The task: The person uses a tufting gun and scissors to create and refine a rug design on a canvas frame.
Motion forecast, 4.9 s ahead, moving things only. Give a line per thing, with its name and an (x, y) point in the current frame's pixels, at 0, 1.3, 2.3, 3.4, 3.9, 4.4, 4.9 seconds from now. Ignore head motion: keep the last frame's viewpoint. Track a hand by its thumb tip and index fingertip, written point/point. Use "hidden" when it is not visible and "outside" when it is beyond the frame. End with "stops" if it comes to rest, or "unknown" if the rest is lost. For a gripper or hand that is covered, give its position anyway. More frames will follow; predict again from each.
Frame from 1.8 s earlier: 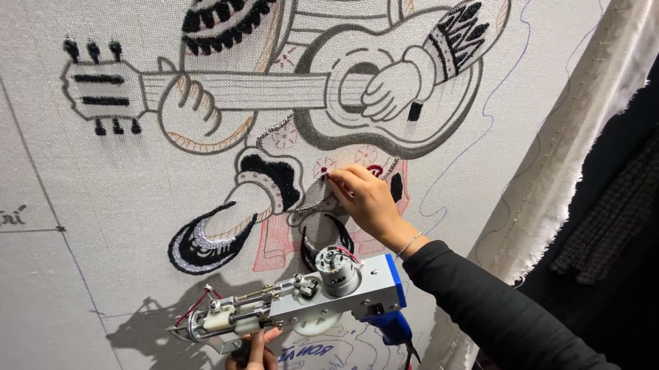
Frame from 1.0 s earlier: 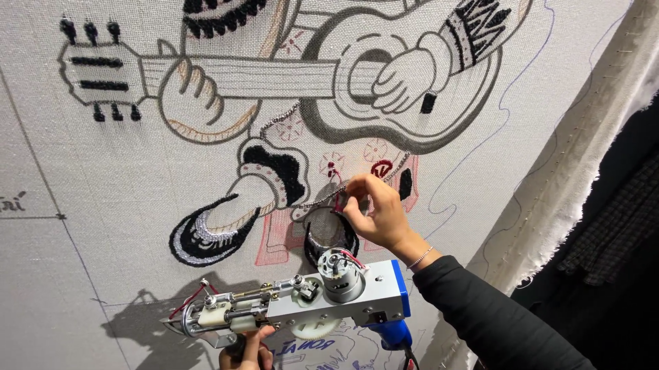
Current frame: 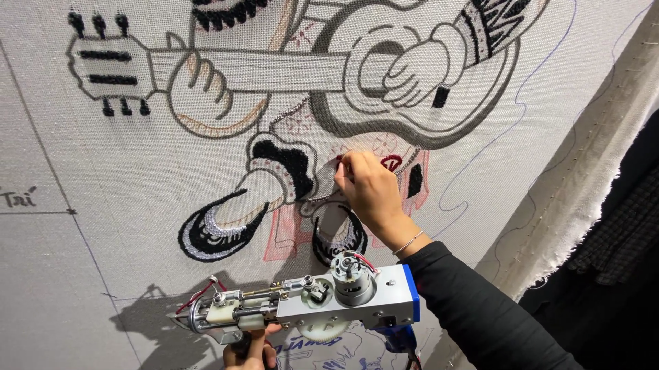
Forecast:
silver and blue tufting gun: (317, 302) (331, 301) (401, 319) (401, 322) (412, 325) (433, 329) (482, 289)
left hand: (254, 324)/(270, 333) (273, 317)/(286, 323) (324, 310)/(324, 312) (322, 308)/(326, 313) (332, 311)/(335, 319) (354, 309)/(354, 312) (401, 274)/(378, 249)
right hand: (338, 168)/(346, 162) (428, 240)/(387, 257) outside/(428, 354) outside/(422, 357) outside/(431, 365) outside/(455, 361) (498, 362)/(499, 332)

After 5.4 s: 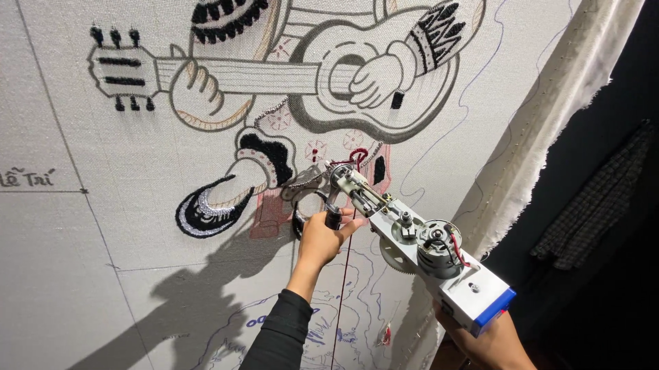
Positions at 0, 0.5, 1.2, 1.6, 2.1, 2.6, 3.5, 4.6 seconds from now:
silver and blue tufting gun: (420, 245) (410, 243) (405, 237) (393, 224) (386, 217) (385, 214) (403, 224) (486, 245)
left hand: (362, 223)/(351, 214) (357, 219)/(350, 212) (354, 217)/(347, 208) (348, 211)/(344, 206) (343, 206)/(335, 203) (340, 199)/(332, 202) (342, 211)/(342, 201) (323, 158)/(314, 156)
right hand: (441, 316)/(444, 296) (434, 316)/(434, 295) (425, 306)/(430, 284) (414, 290)/(418, 274) (405, 283)/(419, 277) (401, 276)/(409, 263) (419, 290)/(423, 265) (491, 311)/(487, 281)

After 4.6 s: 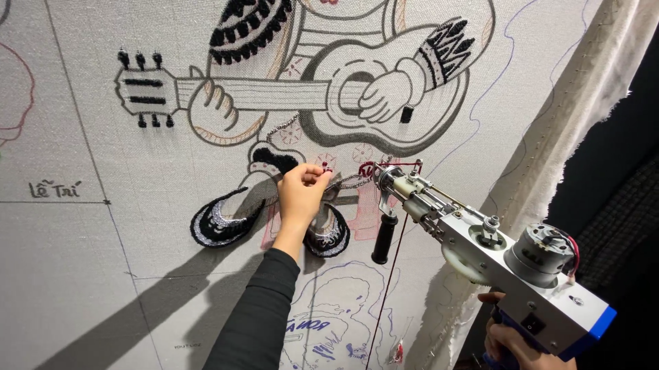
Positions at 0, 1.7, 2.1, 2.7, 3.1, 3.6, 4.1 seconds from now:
silver and blue tufting gun: (492, 259) hidden hidden (462, 257) (456, 258) (451, 258) (430, 245)
left hand: (329, 172)/(321, 170) (323, 165)/(316, 170) (344, 203)/(343, 203) (378, 243)/(378, 244) (373, 253)/(365, 255) (370, 255)/(365, 255) (364, 231)/(352, 224)

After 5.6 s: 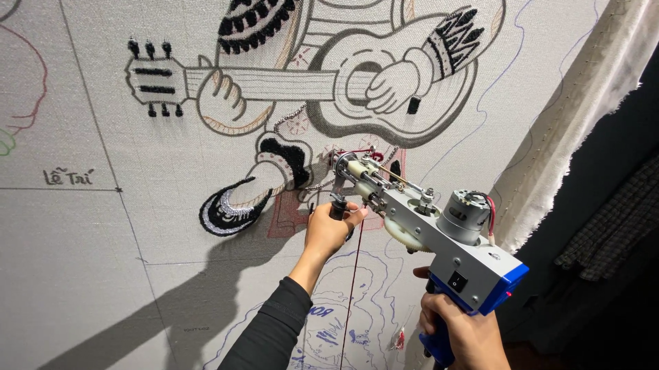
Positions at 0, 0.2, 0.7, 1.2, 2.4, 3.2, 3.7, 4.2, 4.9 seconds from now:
silver and blue tufting gun: (430, 226) (430, 224) (424, 220) (406, 216) (404, 220) (437, 232) (453, 238) (441, 233) (437, 229)
left hand: (364, 212)/(356, 212) (364, 212)/(355, 212) (363, 209)/(354, 210) (357, 198)/(350, 204) (353, 196)/(349, 197) (365, 206)/(370, 210) (378, 214)/(377, 218) (367, 218)/(367, 222) (371, 214)/(368, 216)
right hand: (431, 297)/(423, 273) (431, 295)/(423, 272) (425, 289)/(420, 267) (398, 278)/(397, 259) (396, 277)/(400, 264) unknown

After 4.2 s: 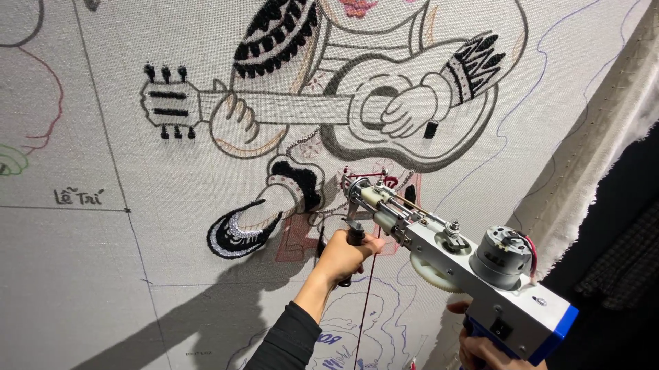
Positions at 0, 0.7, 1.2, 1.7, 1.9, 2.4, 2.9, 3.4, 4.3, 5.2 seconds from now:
silver and blue tufting gun: (459, 263) (455, 259) (446, 254) (413, 234) (405, 228) (412, 228) (407, 224) (429, 238) (486, 273) (466, 268)
left hand: (380, 244)/(380, 248) (384, 240)/(380, 242) (381, 236)/(374, 243) (365, 221)/(356, 227) (361, 214)/(352, 222) (357, 211)/(348, 223) (354, 207)/(342, 219) (370, 225)/(368, 219) (403, 252)/(401, 254) (376, 262)/(368, 264)
right hand: (467, 340)/(467, 325) (466, 334)/(460, 307) (457, 329)/(453, 301) (432, 305)/(444, 270) (428, 296)/(443, 284) (435, 294)/(444, 272) (424, 289)/(435, 269) (461, 317)/(468, 290) (502, 352)/(499, 349) (492, 344)/(469, 317)

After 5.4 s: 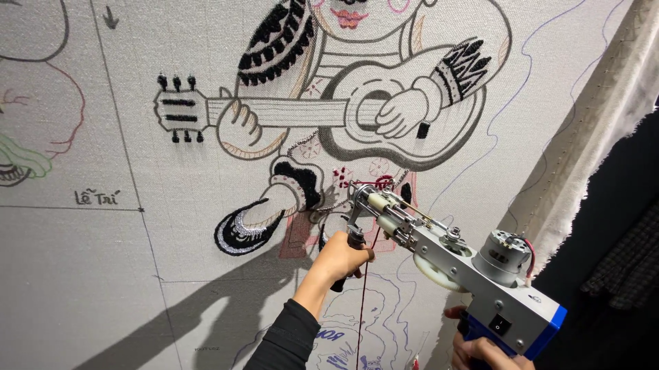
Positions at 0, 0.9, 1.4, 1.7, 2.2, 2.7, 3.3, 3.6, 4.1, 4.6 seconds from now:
silver and blue tufting gun: (457, 263) (437, 261) (415, 287) (405, 285) (364, 290) (344, 280) stops
left hand: (373, 256)/(366, 258) (377, 237)/(374, 243) (349, 244)/(340, 251) (340, 244)/(321, 255) (326, 240)/(314, 250) (322, 234)/(313, 228) stops
right hand: (473, 340)/(460, 315) (492, 322)/(469, 279) outside/(395, 343) (383, 366)/(373, 339) (319, 361)/(328, 331) (299, 350)/(307, 324) stops

